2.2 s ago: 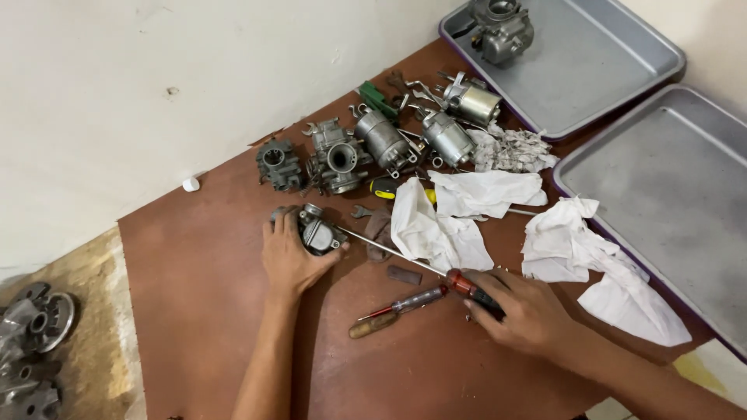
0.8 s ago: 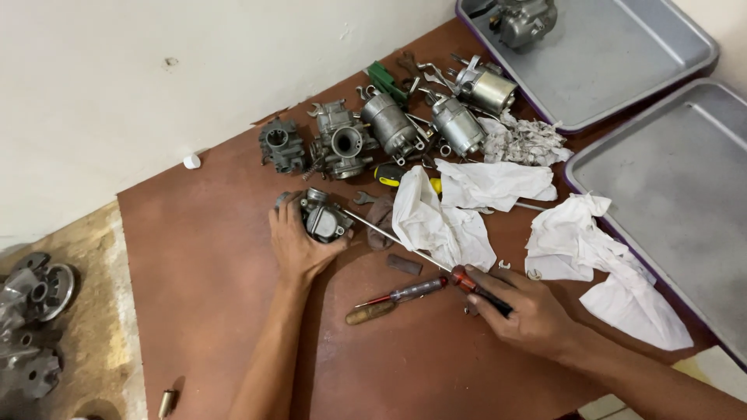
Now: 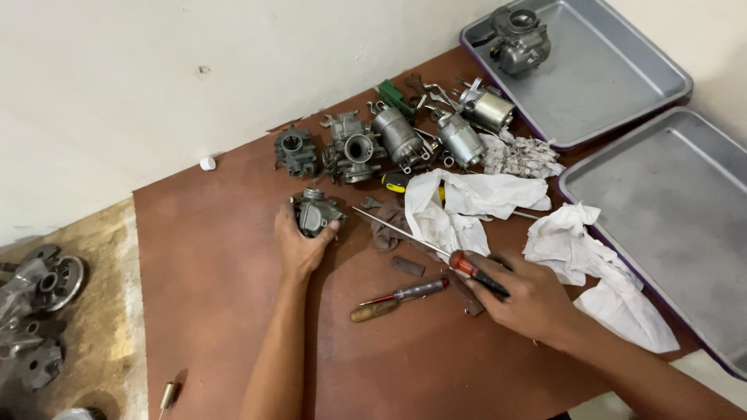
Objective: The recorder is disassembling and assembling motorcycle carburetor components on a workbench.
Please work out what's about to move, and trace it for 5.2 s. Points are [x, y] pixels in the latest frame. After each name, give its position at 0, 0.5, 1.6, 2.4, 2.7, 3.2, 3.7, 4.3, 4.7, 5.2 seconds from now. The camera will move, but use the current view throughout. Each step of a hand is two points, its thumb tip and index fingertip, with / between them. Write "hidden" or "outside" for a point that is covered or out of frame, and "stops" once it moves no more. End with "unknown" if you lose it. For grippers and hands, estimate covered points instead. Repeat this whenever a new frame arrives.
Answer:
large gray carburetor with float bowl: [315, 215] [327, 227] [344, 217] [347, 222] [348, 222] [354, 218] [416, 156] [425, 147] [541, 85] [560, 95]
long screwdriver with red and black handle: [441, 252] [405, 236] hidden [411, 247] stops
left hand: [337, 223]/[300, 201] [351, 250]/[314, 200] [318, 239]/[275, 187] [368, 259]/[343, 208] [369, 255]/[347, 215] [366, 251]/[335, 204] [355, 234]/[333, 196] [359, 232]/[339, 197] stops
right hand: [473, 283]/[470, 252] [421, 257]/[418, 226] [358, 230]/[368, 186] [377, 235]/[362, 189] [373, 238]/[361, 189] [365, 254]/[362, 188] [408, 200]/[433, 131] [428, 185]/[466, 120] [507, 122]/[569, 59] [542, 120]/[589, 65]

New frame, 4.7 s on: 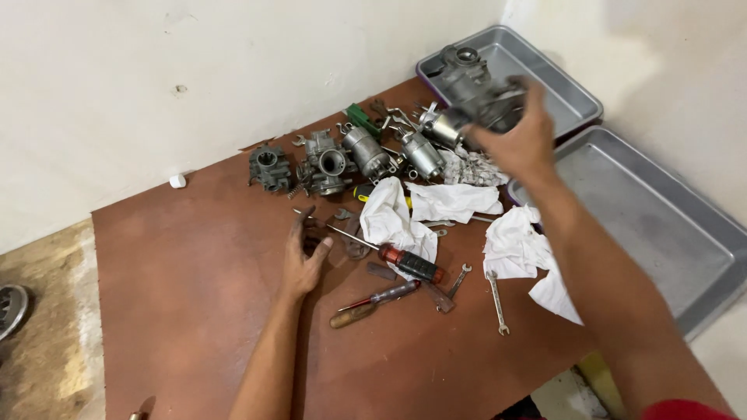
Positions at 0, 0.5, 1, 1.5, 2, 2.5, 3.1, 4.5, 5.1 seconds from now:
large gray carburetor with float bowl: [487, 105] [502, 117] [506, 122] stops
gray carburetor with wide shiny bore: [326, 162] [326, 162] [326, 162] [324, 165] [319, 181] [289, 145] [308, 123] [321, 121] [321, 121]
small gray carburetor top cap: hidden hidden hidden hidden hidden hidden [310, 162] hidden [317, 202]
left hand: [331, 239]/[313, 208] [332, 239]/[315, 209] [336, 239]/[316, 209] [333, 236]/[314, 206] [281, 218]/[266, 202] [255, 225]/[254, 216] stops
right hand: [462, 135]/[507, 84] [490, 136]/[523, 91] [371, 161]/[382, 119] [332, 182]/[331, 146] [333, 205]/[327, 170] [297, 161]/[299, 126] [307, 127]/[311, 92] [312, 176]/[303, 172] [323, 204]/[304, 196]

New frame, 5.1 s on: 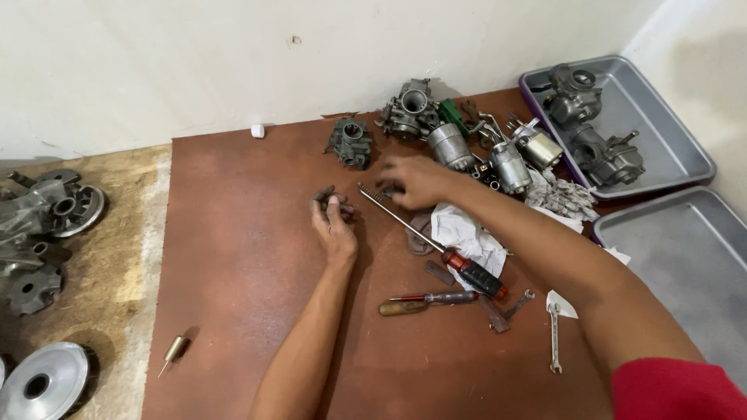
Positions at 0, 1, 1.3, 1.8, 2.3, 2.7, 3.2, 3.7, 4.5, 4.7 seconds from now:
small gray carburetor top cap: [391, 190] [395, 188] [395, 188] [392, 190] [387, 189] [393, 188] [377, 320] [395, 342] stops
left hand: [333, 197]/[334, 187] [335, 196]/[335, 186] [336, 195]/[336, 186] [336, 195]/[335, 184] [334, 196]/[334, 185] [330, 193]/[332, 183] [299, 194]/[331, 186] [293, 196]/[325, 187] stops
right hand: [399, 195]/[382, 182] [424, 164]/[428, 166] [404, 173]/[395, 163] [395, 200]/[385, 184] [396, 201]/[397, 192] [397, 203]/[396, 191] [388, 333]/[384, 318] [410, 349]/[388, 326] [354, 170]/[359, 115] [352, 174]/[357, 113]

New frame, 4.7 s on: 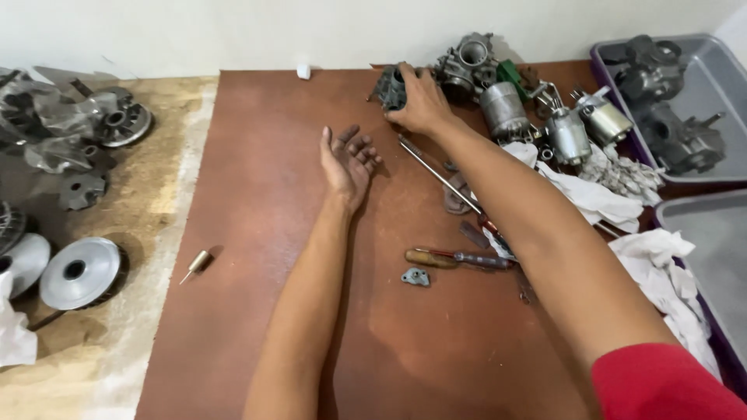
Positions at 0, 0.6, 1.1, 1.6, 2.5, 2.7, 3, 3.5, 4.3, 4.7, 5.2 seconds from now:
small dark gray carburetor: [391, 89] [384, 126] [354, 172] [336, 190] [333, 218] [314, 208] [343, 218] [317, 192] [330, 223] [376, 211] [376, 211]
small coil spring: [411, 145] [411, 145] [411, 145] [411, 145] [411, 145] [411, 145] [411, 145] [411, 145] [395, 149] [385, 151] [356, 199]
brass throttle slide with needle: [198, 261] [198, 261] [198, 261] [198, 261] [198, 261] [198, 261] [207, 256] [286, 225] [410, 130] [401, 142] [377, 189]
left hand: [324, 127]/[358, 124] [256, 126]/[300, 116] [272, 130]/[307, 134] [286, 168]/[320, 157] [341, 205]/[330, 181] [330, 203]/[328, 180] [347, 203]/[337, 184] [309, 195]/[322, 172] [291, 186]/[303, 166] [258, 186]/[268, 161] [365, 215]/[352, 176]
right hand: [388, 117]/[402, 53] [399, 110]/[392, 120] [369, 154]/[351, 160] [357, 198]/[332, 172] [365, 231]/[328, 192] [313, 216]/[297, 194] [216, 257]/[201, 239] [301, 242]/[289, 221] [411, 137]/[421, 131] [400, 162]/[405, 146] [381, 207]/[386, 192]

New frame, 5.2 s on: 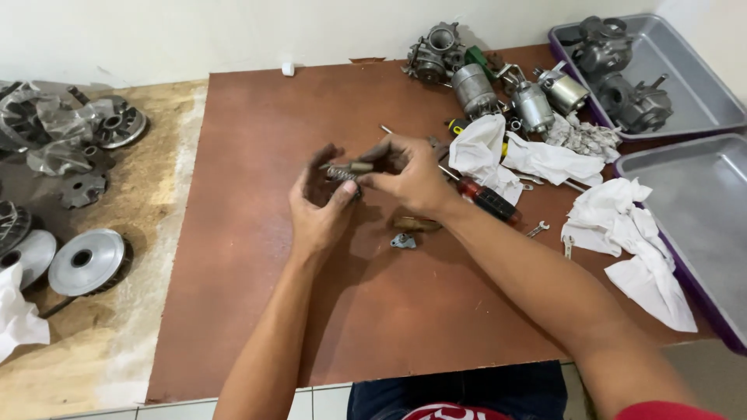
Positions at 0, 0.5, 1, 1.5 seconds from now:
small coil spring: [342, 175] [340, 137] [374, 62] [390, 50]
brass throttle slide with needle: [361, 167] [389, 109] [444, 52] [445, 27]
left hand: [350, 181]/[336, 150] [314, 129]/[333, 130] [346, 48]/[366, 57] [373, 34]/[388, 41]
right hand: [364, 176]/[368, 161] [382, 126]/[387, 109] [427, 78]/[434, 56] [424, 65]/[435, 46]

